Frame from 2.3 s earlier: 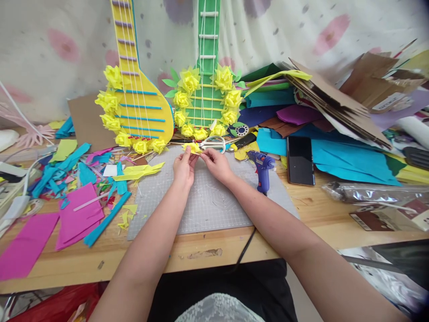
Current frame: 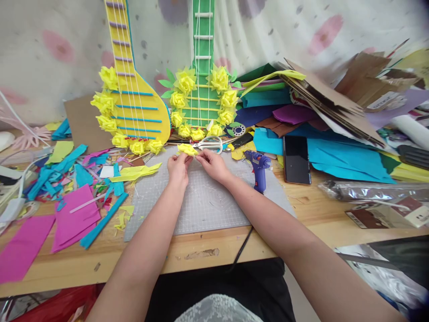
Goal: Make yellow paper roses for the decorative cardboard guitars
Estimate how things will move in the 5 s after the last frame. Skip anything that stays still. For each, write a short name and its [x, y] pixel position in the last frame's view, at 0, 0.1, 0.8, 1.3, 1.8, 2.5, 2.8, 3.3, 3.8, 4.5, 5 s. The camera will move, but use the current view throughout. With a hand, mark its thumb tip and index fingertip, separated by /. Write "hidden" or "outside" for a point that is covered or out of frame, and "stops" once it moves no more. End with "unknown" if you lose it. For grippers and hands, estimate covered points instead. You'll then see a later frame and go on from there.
yellow paper rose: [187, 149] [187, 149] [172, 148] [198, 151] [203, 151] [203, 151] [203, 151] [203, 151] [204, 149] [201, 152] [201, 151]
left hand: [188, 152]/[178, 156] [188, 152]/[178, 156] [173, 151]/[167, 154] [198, 156]/[187, 152] [193, 151]/[187, 151] [196, 152]/[189, 151] [196, 151]/[190, 153] [194, 148]/[192, 151] [197, 154]/[193, 152] [198, 155]/[195, 150] [196, 153]/[188, 149]
right hand: [197, 157]/[199, 161] [197, 157]/[198, 160] [202, 155]/[202, 154] [206, 146]/[205, 144] [208, 147]/[208, 142] [207, 149]/[207, 143] [207, 148]/[208, 141] [207, 148]/[206, 142] [208, 148]/[207, 140] [205, 149]/[205, 141] [204, 150]/[203, 142]

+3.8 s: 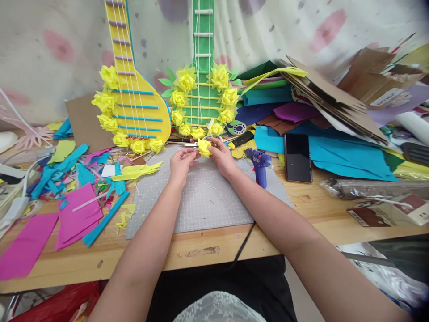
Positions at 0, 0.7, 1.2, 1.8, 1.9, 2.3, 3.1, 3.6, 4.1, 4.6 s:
yellow paper rose: [204, 148] [202, 150] [202, 150] [202, 151] [202, 151] [202, 151] [205, 152] [204, 149] [186, 139] [193, 139]
left hand: [197, 152]/[193, 150] [199, 153]/[195, 148] [196, 151]/[189, 148] [200, 154]/[189, 149] [199, 153]/[189, 148] [198, 154]/[189, 149] [202, 159]/[199, 150] [201, 158]/[198, 148] [186, 150]/[182, 145] [191, 151]/[188, 145]
right hand: [208, 146]/[208, 139] [206, 147]/[206, 139] [205, 148]/[204, 140] [206, 147]/[204, 140] [206, 147]/[204, 140] [207, 147]/[204, 139] [208, 145]/[205, 140] [207, 145]/[205, 140] [201, 153]/[195, 146] [202, 151]/[202, 153]

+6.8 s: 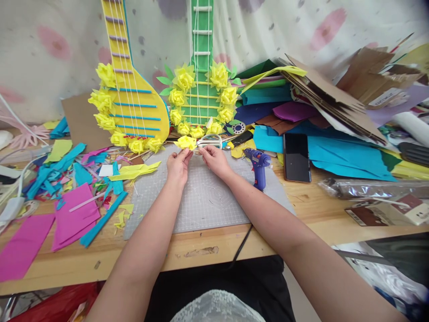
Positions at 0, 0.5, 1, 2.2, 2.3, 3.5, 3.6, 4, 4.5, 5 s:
yellow paper rose: [187, 142] [187, 143] [190, 142] [191, 144] [191, 145] [178, 142] [173, 141] [198, 148] [203, 153] [199, 155]
thin wooden skewer: [196, 152] [197, 151] [199, 151] [199, 151] [198, 152] [194, 151] [195, 150] [208, 137] [208, 140] [205, 140]
left hand: [187, 150]/[178, 154] [188, 149]/[180, 152] [187, 150]/[181, 149] [189, 152]/[177, 150] [189, 152]/[177, 151] [178, 149]/[169, 151] [174, 149]/[167, 150] [196, 154]/[184, 152] [194, 150]/[190, 152] [183, 157]/[179, 156]
right hand: [200, 148]/[203, 156] [199, 149]/[202, 154] [201, 148]/[203, 155] [201, 151]/[204, 158] [200, 152]/[204, 158] [199, 153]/[202, 156] [200, 152]/[204, 155] [209, 142]/[211, 147] [210, 143]/[211, 147] [206, 145]/[208, 148]

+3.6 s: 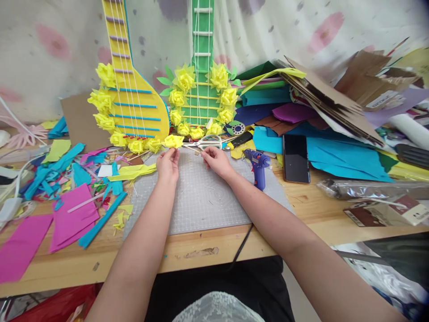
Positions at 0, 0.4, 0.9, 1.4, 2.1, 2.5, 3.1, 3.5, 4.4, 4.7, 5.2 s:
yellow paper rose: [173, 141] [197, 149] [203, 154] [199, 156] [204, 156] [203, 158] [207, 160] [206, 164] [199, 161] [197, 161] [196, 162]
thin wooden skewer: [194, 150] [208, 137] [208, 141] [205, 141] [211, 137] [213, 136] [210, 136] [208, 136] [204, 138] hidden hidden
left hand: [174, 149]/[167, 151] [196, 155]/[183, 153] [193, 150]/[190, 153] [182, 157]/[179, 157] [191, 158]/[188, 156] [192, 158]/[189, 155] [195, 158]/[190, 155] [196, 157]/[192, 157] [190, 157]/[181, 156] stops
right hand: [200, 152]/[204, 156] [209, 143]/[210, 148] [210, 144]/[210, 148] [206, 146]/[208, 149] [211, 140]/[213, 146] [213, 138]/[215, 145] [210, 139]/[212, 145] [209, 139]/[210, 146] [209, 143]/[207, 144] [201, 155]/[199, 151] [200, 158]/[197, 154]

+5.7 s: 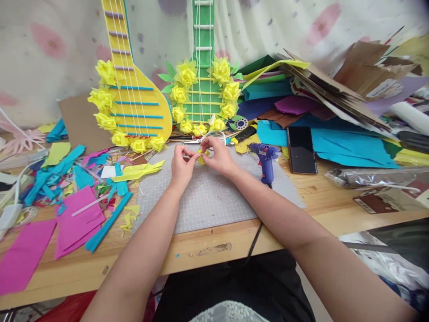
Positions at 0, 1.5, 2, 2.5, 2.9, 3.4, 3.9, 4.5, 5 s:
yellow paper rose: [202, 157] [203, 157] [203, 158] [204, 156] [202, 155] [202, 146] stops
left hand: [199, 154]/[187, 154] [195, 161]/[196, 150] [197, 163]/[200, 151] [198, 162]/[203, 151] [194, 157]/[190, 152] [197, 157]/[193, 155] [200, 158]/[197, 155] [198, 154]/[195, 150] [199, 152]/[193, 144]
right hand: [205, 155]/[202, 148] [206, 153]/[205, 145] [207, 156]/[205, 148] [206, 156]/[205, 149] [204, 152]/[206, 143] [202, 146]/[208, 139] [203, 141]/[212, 139] stops

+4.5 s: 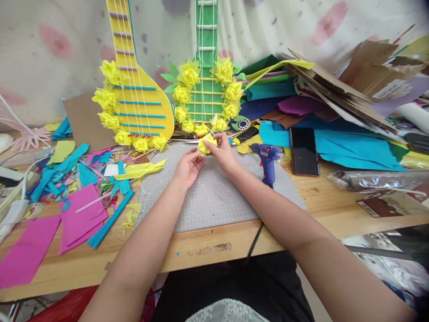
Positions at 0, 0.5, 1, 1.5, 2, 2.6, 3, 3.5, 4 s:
yellow paper rose: [206, 145] [205, 145] [198, 141] [189, 138] stops
thin wooden skewer: [232, 135] [232, 136] [233, 135] [197, 149] [201, 150] [199, 152] [196, 151] [196, 151] [199, 148]
left hand: [199, 153]/[196, 149] [201, 152]/[195, 144] [194, 152]/[190, 145] [188, 150]/[183, 145] [192, 155]/[186, 146] [190, 151]/[183, 144] [187, 150]/[176, 151] [188, 151]/[176, 154] [189, 151]/[181, 151]
right hand: [205, 142]/[214, 139] [204, 141]/[214, 140] [217, 132]/[218, 136] [202, 154]/[199, 151] [204, 146]/[207, 151] [202, 152]/[205, 157] [200, 153]/[200, 153] [200, 151]/[203, 155] [200, 149]/[205, 152]

